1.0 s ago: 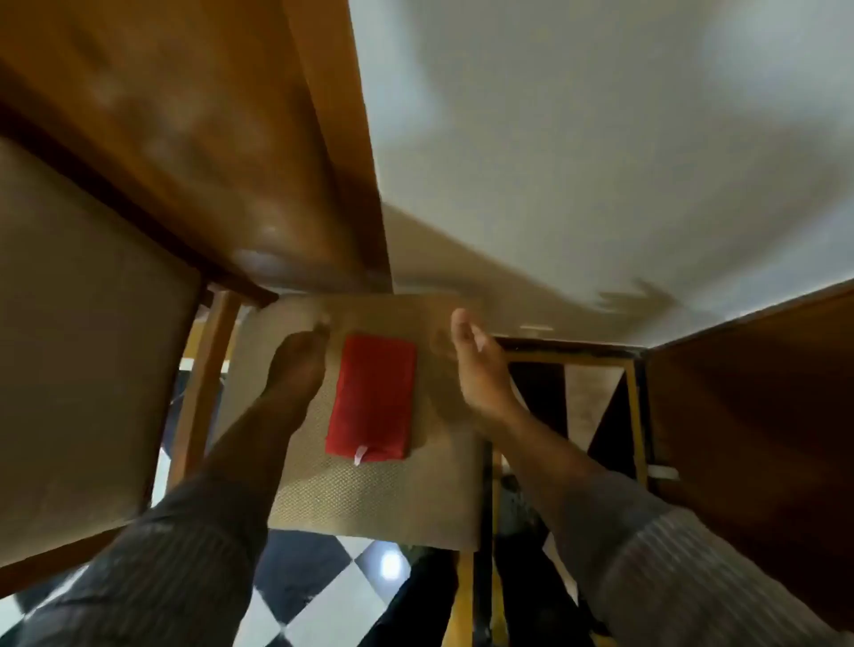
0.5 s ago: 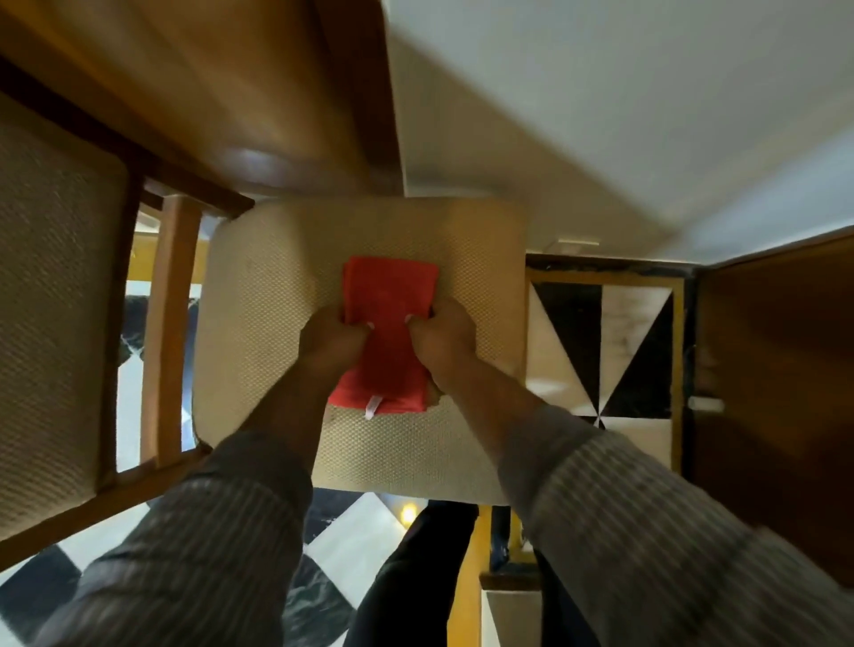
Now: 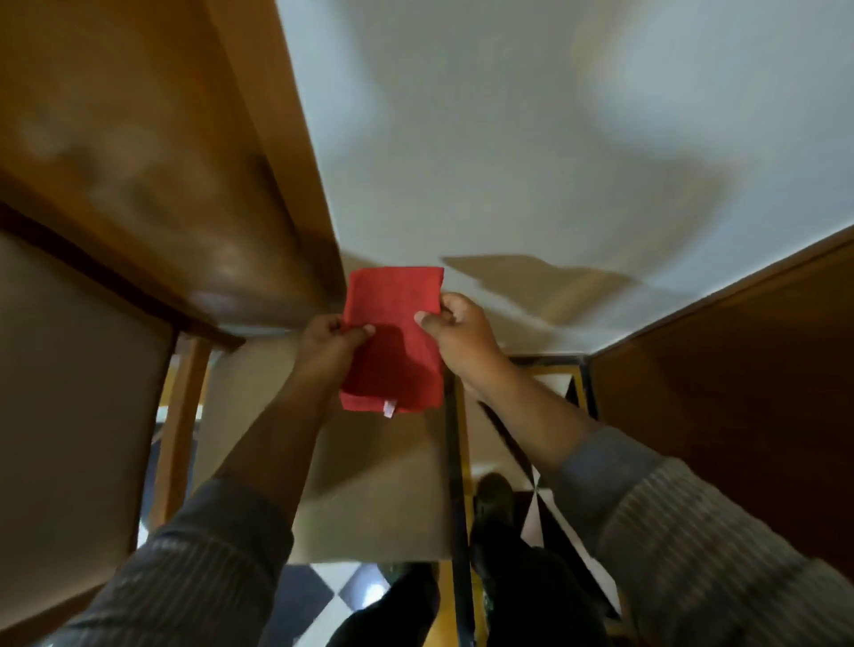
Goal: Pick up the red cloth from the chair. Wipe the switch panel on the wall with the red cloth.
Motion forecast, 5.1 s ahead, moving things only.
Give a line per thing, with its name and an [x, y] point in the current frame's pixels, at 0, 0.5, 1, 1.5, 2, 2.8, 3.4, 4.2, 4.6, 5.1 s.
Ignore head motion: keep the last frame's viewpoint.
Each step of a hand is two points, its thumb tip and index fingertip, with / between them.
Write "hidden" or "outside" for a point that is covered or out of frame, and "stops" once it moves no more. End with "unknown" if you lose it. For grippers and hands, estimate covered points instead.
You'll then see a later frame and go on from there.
red cloth: [392, 339] outside hidden hidden hidden outside outside hidden outside hidden
left hand: [371, 333]/[366, 331] outside unknown
right hand: [416, 311]/[414, 306] outside unknown

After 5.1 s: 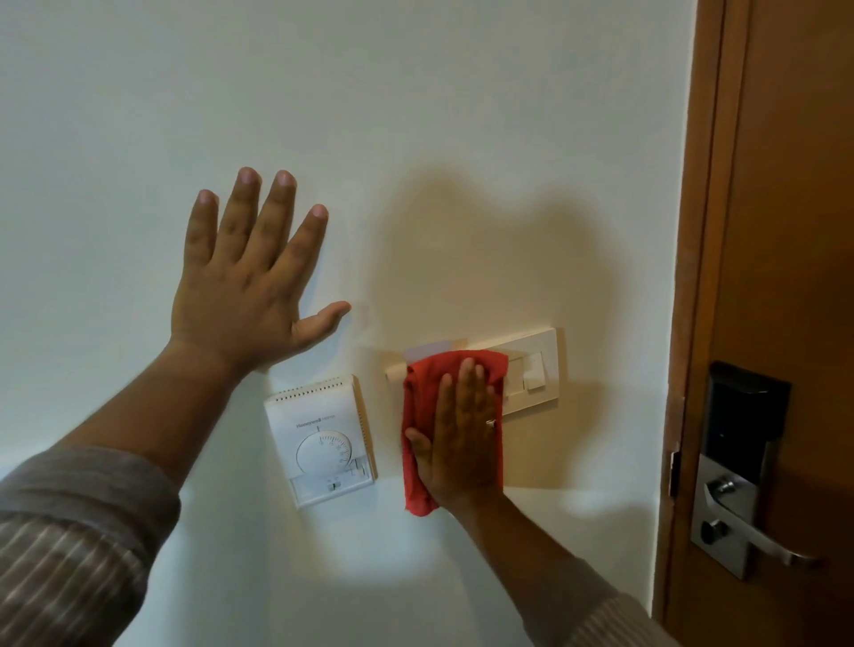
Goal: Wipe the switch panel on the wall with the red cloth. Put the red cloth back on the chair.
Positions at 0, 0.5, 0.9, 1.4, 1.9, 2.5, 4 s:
red cloth: [452, 427] [465, 421] [472, 445] [439, 456] [444, 477] outside outside
left hand: [340, 294]/[307, 195] [331, 294]/[295, 195] [339, 293]/[304, 196] [342, 294]/[307, 197] [354, 313]/[301, 230] outside outside
right hand: [410, 418]/[451, 365] [434, 438]/[423, 397] [445, 470]/[426, 428] [394, 471]/[415, 410] [451, 411]/[456, 379] [354, 566]/[380, 504] outside

